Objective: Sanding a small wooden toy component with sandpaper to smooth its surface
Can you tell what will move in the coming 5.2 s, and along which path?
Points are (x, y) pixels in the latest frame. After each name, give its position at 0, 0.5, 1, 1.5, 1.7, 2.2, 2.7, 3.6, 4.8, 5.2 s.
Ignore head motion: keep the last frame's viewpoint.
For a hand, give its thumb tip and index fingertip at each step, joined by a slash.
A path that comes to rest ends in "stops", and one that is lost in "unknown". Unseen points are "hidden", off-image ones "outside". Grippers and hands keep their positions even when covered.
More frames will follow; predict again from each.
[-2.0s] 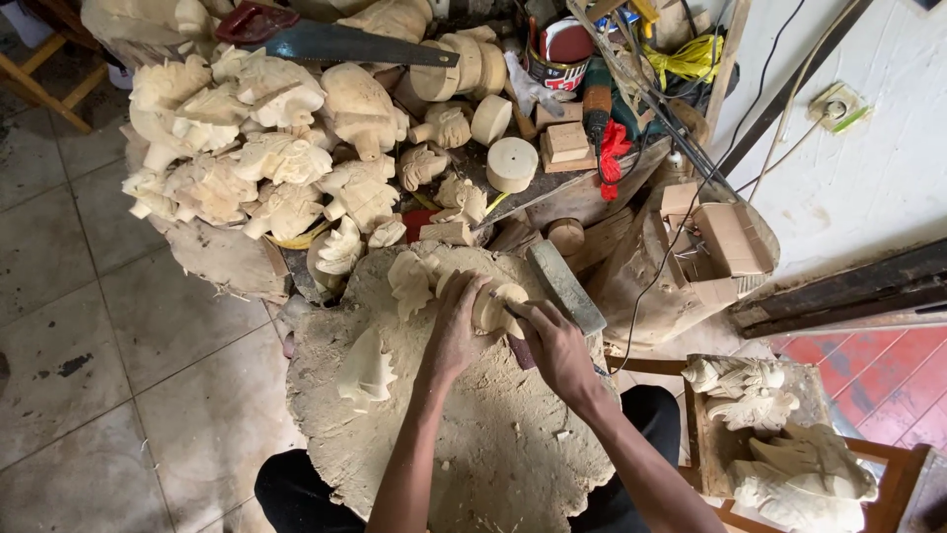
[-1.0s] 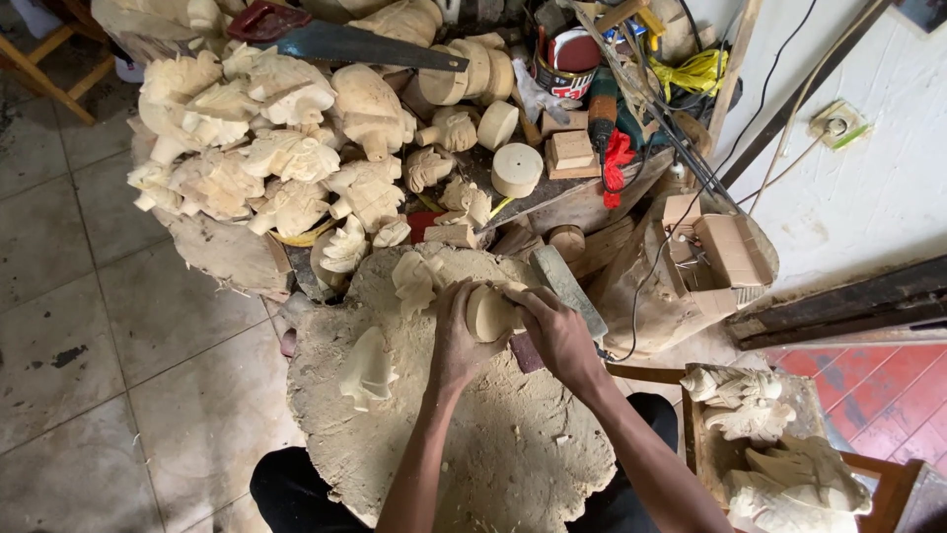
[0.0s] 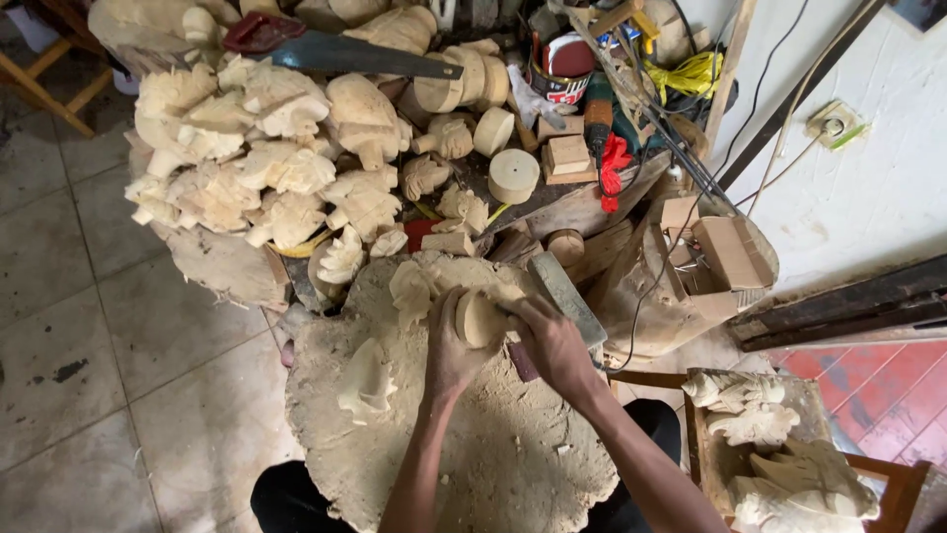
small metal carving knife: (507, 311) (504, 314) (507, 296) (516, 294) (513, 294) (518, 296) (513, 294) (513, 293) (507, 300) (502, 307)
left hand: (508, 339)/(471, 293) (508, 333)/(463, 286) (499, 332)/(459, 286) (496, 332)/(454, 288) (498, 332)/(456, 290) (500, 332)/(459, 290) (498, 331)/(458, 289) stops
right hand: (512, 318)/(501, 315) (503, 326)/(498, 317) (514, 314)/(505, 307) (516, 307)/(512, 297) (518, 308)/(512, 302) (518, 304)/(510, 290) (515, 305)/(510, 290) (518, 300)/(511, 289) (509, 312)/(508, 305) (505, 323)/(501, 316)

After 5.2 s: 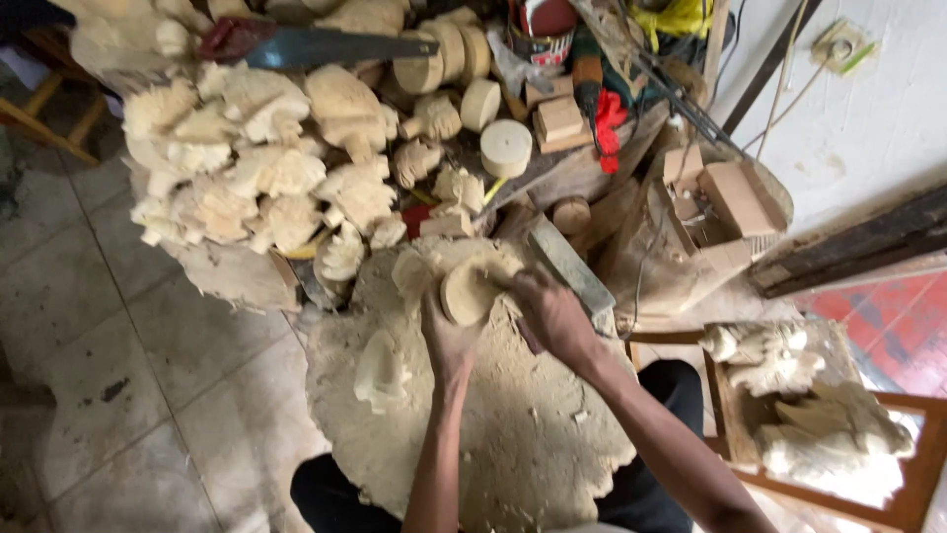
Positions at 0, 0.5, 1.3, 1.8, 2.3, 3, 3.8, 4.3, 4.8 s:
curved pale wooden toy piece: (473, 290) (472, 287) (468, 272) (471, 272) (473, 268) (478, 265) (473, 267) (470, 265) (464, 269)
small metal carving knife: (500, 284) (519, 274) (505, 290) (496, 297) (489, 290) (490, 294) (482, 286) (489, 272) (522, 272)
left hand: (498, 304)/(448, 271) (492, 306)/(441, 280) (486, 295)/(437, 259) (484, 291)/(443, 258) (486, 290)/(446, 252) (486, 294)/(447, 246) (484, 294)/(443, 251) (491, 283)/(444, 246) (481, 286)/(434, 251)
right hand: (504, 300)/(500, 293) (528, 288)/(518, 273) (517, 302)/(502, 287) (511, 316)/(497, 300) (507, 312)/(494, 297) (498, 309)/(488, 300) (494, 302)/(484, 299) (503, 293)/(492, 283) (532, 285)/(515, 267)

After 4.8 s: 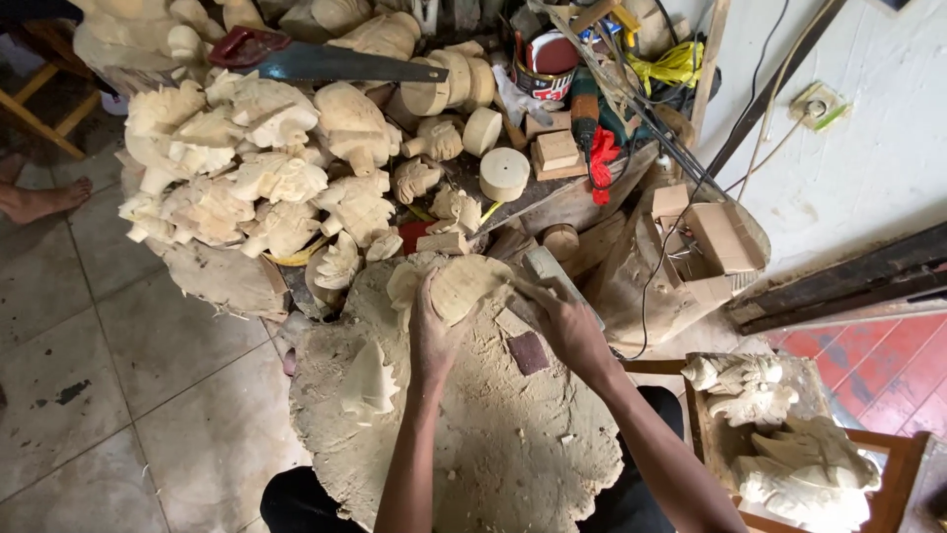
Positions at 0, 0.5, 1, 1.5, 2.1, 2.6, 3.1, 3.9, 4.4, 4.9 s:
small metal carving knife: (521, 292) (526, 290) (526, 282) (518, 286) (530, 276) (510, 296) (505, 299) (503, 299) (506, 291) (499, 284)
left hand: (481, 304)/(436, 266) (476, 306)/(434, 268) (477, 304)/(433, 264) (475, 310)/(435, 268) (456, 319)/(424, 269) (438, 327)/(424, 268) (441, 313)/(420, 261) stops
right hand: (531, 305)/(514, 287) (535, 302)/(521, 282) (531, 295)/(518, 278) (520, 295)/(512, 285) (533, 289)/(523, 269) (525, 303)/(512, 291) (520, 303)/(505, 293) (522, 304)/(504, 294) (522, 300)/(510, 288) (512, 293)/(501, 278)

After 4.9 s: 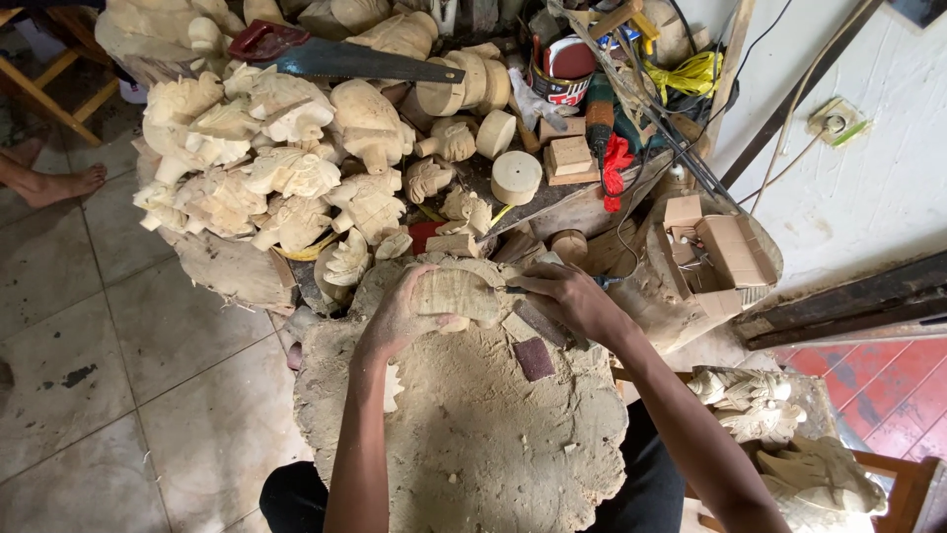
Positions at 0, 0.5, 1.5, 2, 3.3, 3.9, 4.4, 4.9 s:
curved pale wooden toy piece: (459, 293) (463, 294) (479, 298) (478, 300) (479, 300) (485, 291) stops
small metal carving knife: (509, 289) (518, 296) (504, 286) (496, 292) (494, 296) (489, 308) (497, 311) (504, 307)
left hand: (455, 319)/(437, 264) (462, 320)/(439, 263) (499, 319)/(454, 265) (508, 316)/(443, 262) (504, 319)/(442, 267) (496, 324)/(433, 271) (497, 319)/(431, 267) (503, 313)/(435, 261)
right hand: (523, 298)/(512, 283) (528, 305)/(520, 293) (512, 297)/(504, 288) (505, 302)/(494, 293) (499, 309)/(489, 293) (494, 322)/(484, 305) (502, 325)/(494, 304) (512, 320)/(502, 301)

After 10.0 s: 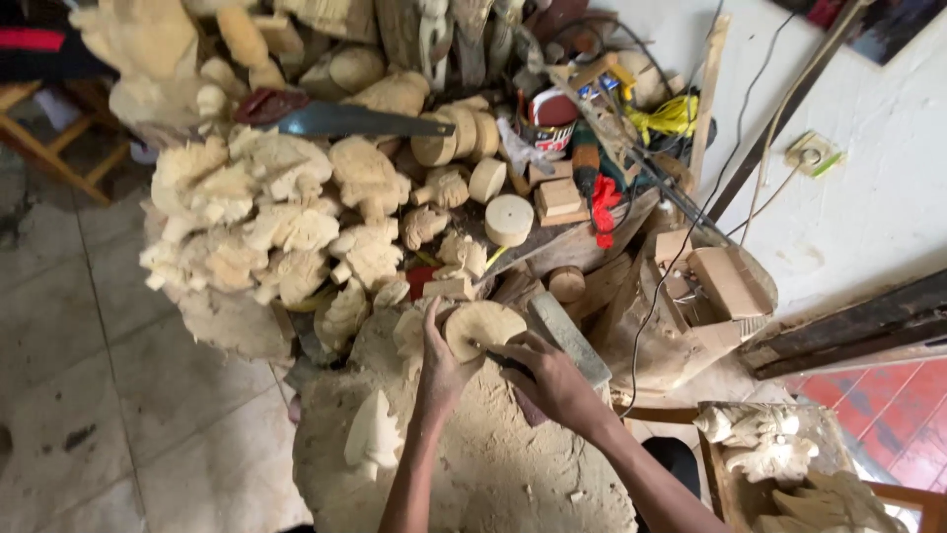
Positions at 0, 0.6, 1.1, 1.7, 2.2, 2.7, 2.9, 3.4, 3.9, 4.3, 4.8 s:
small metal carving knife: (499, 357) (500, 359) (504, 345) (510, 349) (514, 334) (528, 331) (524, 321) (530, 316) (505, 336) (498, 344) (491, 347)
right hand: (498, 375)/(494, 357) (502, 372)/(487, 348) (509, 362)/(497, 329) (511, 367)/(506, 353) (515, 351)/(507, 334) (529, 339)/(518, 322) (529, 336)/(522, 319) (531, 329)/(523, 312) (510, 348)/(501, 339) (502, 356)/(498, 350) (500, 365)/(490, 353)

